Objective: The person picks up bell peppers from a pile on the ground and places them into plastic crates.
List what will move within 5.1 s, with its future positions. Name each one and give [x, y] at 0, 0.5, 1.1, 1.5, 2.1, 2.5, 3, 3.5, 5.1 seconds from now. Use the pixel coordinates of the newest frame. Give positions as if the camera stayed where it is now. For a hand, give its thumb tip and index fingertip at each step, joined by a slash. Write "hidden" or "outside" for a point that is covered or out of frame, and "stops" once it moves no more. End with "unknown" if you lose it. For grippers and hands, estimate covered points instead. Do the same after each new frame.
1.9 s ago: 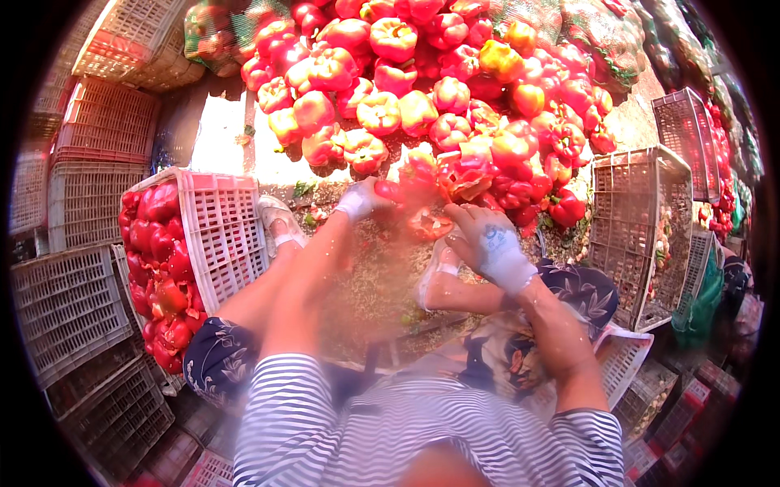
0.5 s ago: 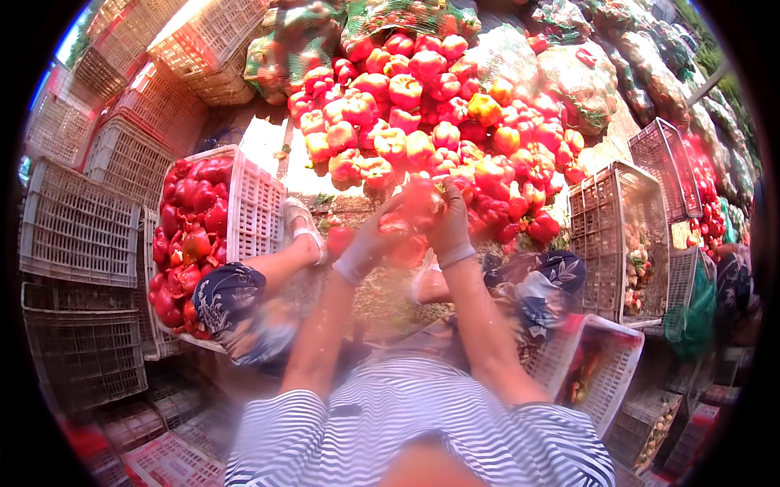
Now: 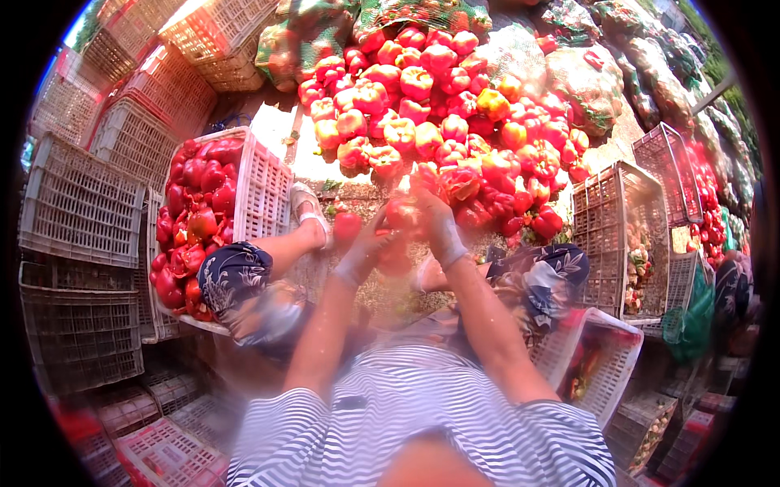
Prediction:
red bell pepper: [403, 217] [394, 238] [395, 245] [345, 181] [202, 202] [186, 205] [192, 203] stops
red bell pepper: [347, 226] [347, 226] [347, 226] [347, 226] [347, 226] [347, 226] [347, 226] [347, 226] [364, 199]
pepper core with stem: hidden hidden hidden [436, 185] [433, 227] [441, 233] [449, 240] [671, 212] hidden
left hand: [404, 233]/[399, 208] [393, 242]/[399, 231] [393, 251]/[400, 243] [327, 182]/[330, 171] [211, 221]/[191, 185] [198, 213]/[172, 202] [216, 226]/[201, 211] [228, 254]/[214, 231] [351, 203]/[362, 185]
right hand: [420, 190]/[411, 196] [408, 244]/[407, 224] [408, 243]/[416, 235] [429, 185]/[436, 180] [428, 224]/[432, 217] [436, 228]/[439, 225] [441, 238]/[448, 231] [668, 208]/[685, 207] [367, 218]/[380, 174]

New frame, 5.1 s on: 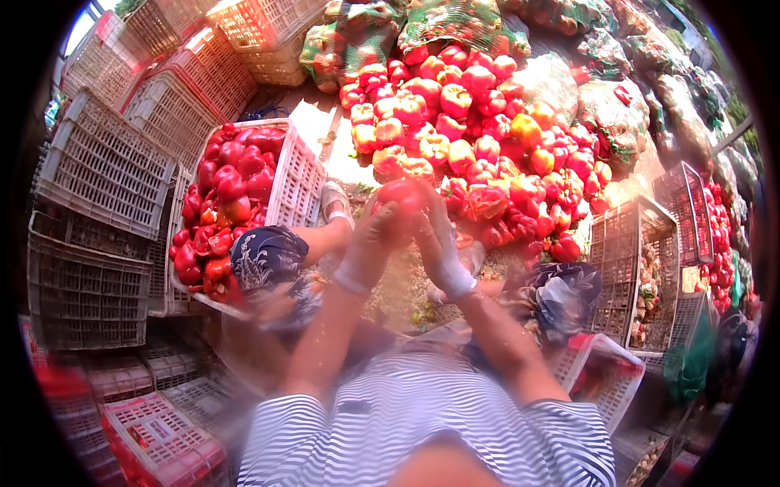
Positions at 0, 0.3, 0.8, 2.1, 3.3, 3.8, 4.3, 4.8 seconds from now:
red bell pepper: [401, 205] [423, 232] [412, 228] [422, 243] [418, 242] [410, 220] [155, 188] hidden
pepper core with stem: hidden hidden hidden hidden hidden [456, 223] [440, 226] [435, 241]
left hand: [394, 204]/[404, 190] [405, 230]/[424, 221] [395, 229]/[416, 216] [424, 266]/[425, 249] [403, 254]/[397, 233] [384, 226]/[386, 209] [158, 205]/[140, 188] [161, 230]/[156, 221]
right hand: [408, 221]/[423, 181] [405, 260]/[415, 201] [408, 235]/[426, 196] [427, 226]/[420, 217] [418, 248]/[427, 236] [432, 221]/[430, 220] [432, 220]/[431, 221] [433, 238]/[433, 232]

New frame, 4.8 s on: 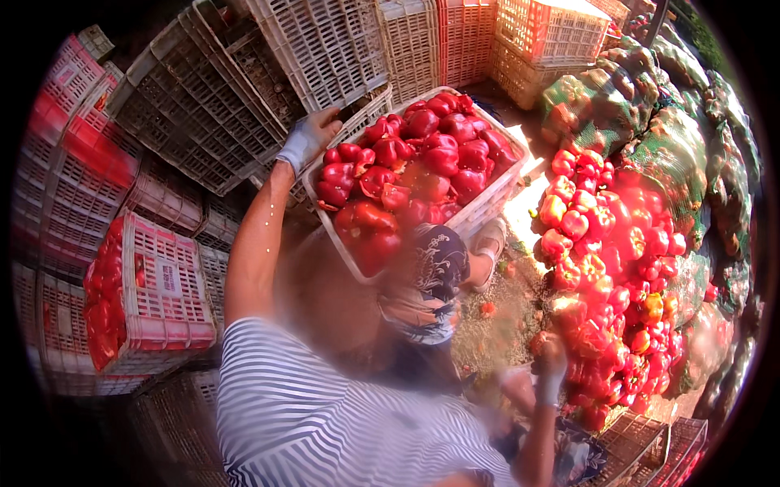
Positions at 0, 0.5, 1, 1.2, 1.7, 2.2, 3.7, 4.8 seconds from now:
red bell pepper: [576, 314] [576, 314] [576, 314] [576, 314] [563, 306] [555, 311] [574, 317] [566, 299]
pepper core with stem: [544, 343] [633, 392] hidden hidden hidden hidden hidden hidden
left hand: [340, 127]/[338, 113] [435, 186]/[446, 163] [557, 253]/[567, 241] [542, 258]/[548, 254] [545, 290]/[546, 284] [526, 278]/[520, 277] [567, 306]/[577, 292] [558, 314]/[569, 281]
right hand: [547, 341]/[548, 334] [627, 392]/[650, 386] [634, 417]/[657, 408] [585, 360]/[604, 334] [557, 317]/[569, 297] [560, 324]/[576, 305] [549, 322]/[601, 307] [594, 285]/[574, 281]

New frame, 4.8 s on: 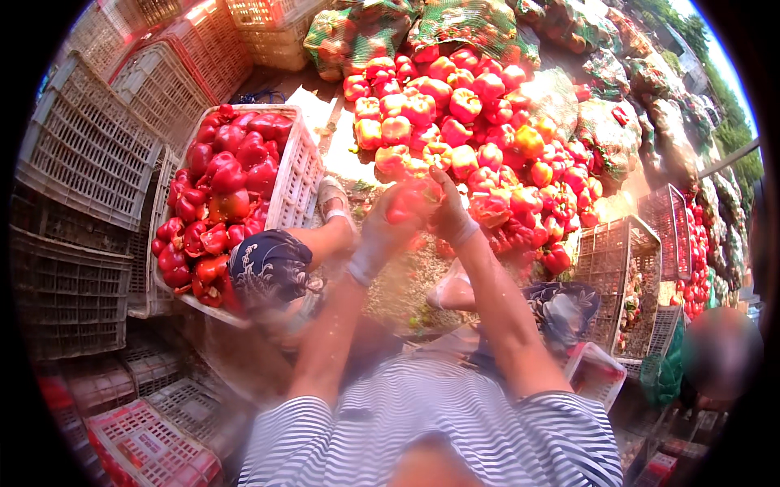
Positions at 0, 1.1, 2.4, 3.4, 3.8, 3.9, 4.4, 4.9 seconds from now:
red bell pepper: [414, 202] [417, 241] [439, 243] [139, 208] [136, 279] [134, 273] hidden hidden
left hand: [418, 220]/[404, 185] [417, 230]/[425, 224] [420, 236]/[431, 231] [158, 215]/[131, 205] [129, 272]/[122, 275] [130, 268]/[117, 271] [244, 280]/[207, 269] [186, 274]/[165, 266]
right hand: [435, 169]/[414, 180] [425, 220]/[432, 209] [533, 236]/[528, 208] [484, 197]/[484, 168] [453, 243]/[449, 218] [454, 245]/[451, 219] [441, 248]/[433, 224] [271, 173]/[246, 140]

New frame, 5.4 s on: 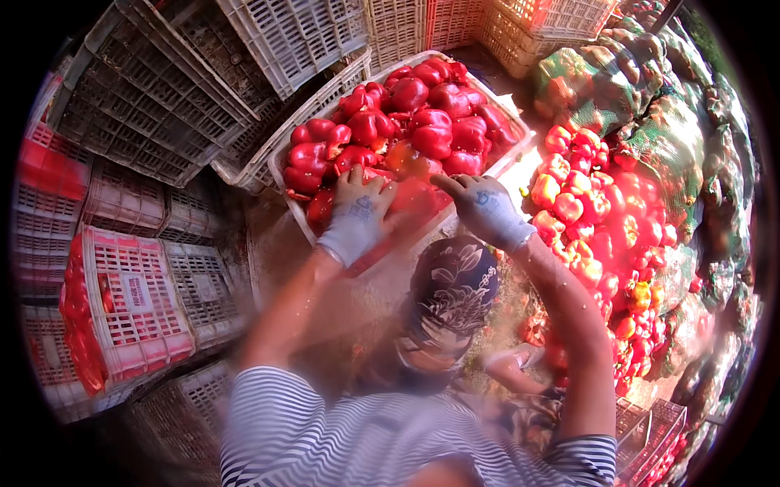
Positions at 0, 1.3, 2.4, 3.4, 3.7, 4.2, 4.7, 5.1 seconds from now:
large red bell pepper: [547, 228] [547, 228] [531, 226] [543, 254] [536, 251] [533, 254] [538, 249] [543, 257]
right hand: [462, 198]/[441, 179] [529, 303]/[544, 278] [531, 227]/[531, 219] [533, 259]/[545, 246] [530, 245]/[544, 242] [537, 239]/[542, 238] [541, 219]/[541, 230] [556, 223]/[547, 224]

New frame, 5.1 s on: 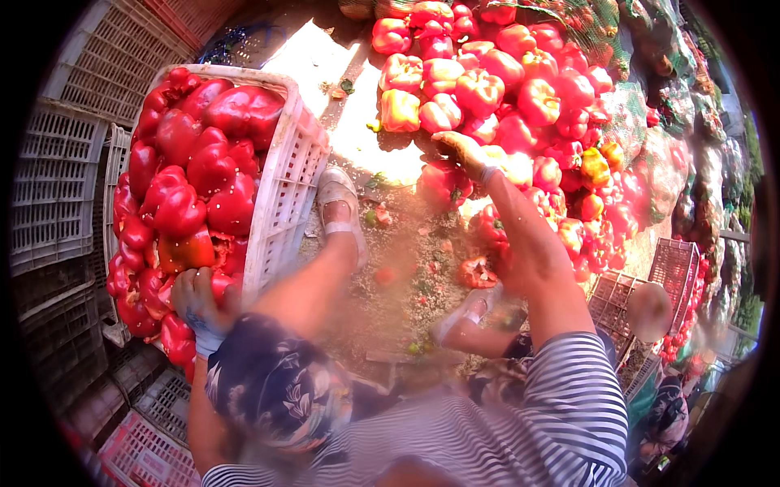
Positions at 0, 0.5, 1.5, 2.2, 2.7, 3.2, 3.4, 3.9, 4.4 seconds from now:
large red bell pepper: [444, 185] [443, 211] [473, 402] [472, 399] [467, 413] [485, 417] [480, 394] [459, 318] [472, 328]
left hand: [230, 281]/[204, 267] [230, 273]/[207, 264] [438, 454]/[464, 351] [460, 426]/[471, 374] [456, 437]/[462, 378] [457, 426]/[481, 398] [455, 410]/[474, 381] [466, 365]/[450, 313] [431, 342]/[438, 308]
right hand: [437, 137]/[427, 143] [436, 211]/[449, 184] [464, 414]/[502, 318] [475, 404]/[511, 315] [458, 434]/[493, 335] [463, 438]/[522, 363] [462, 408]/[524, 327] [504, 283]/[487, 234] [480, 339]/[491, 285]

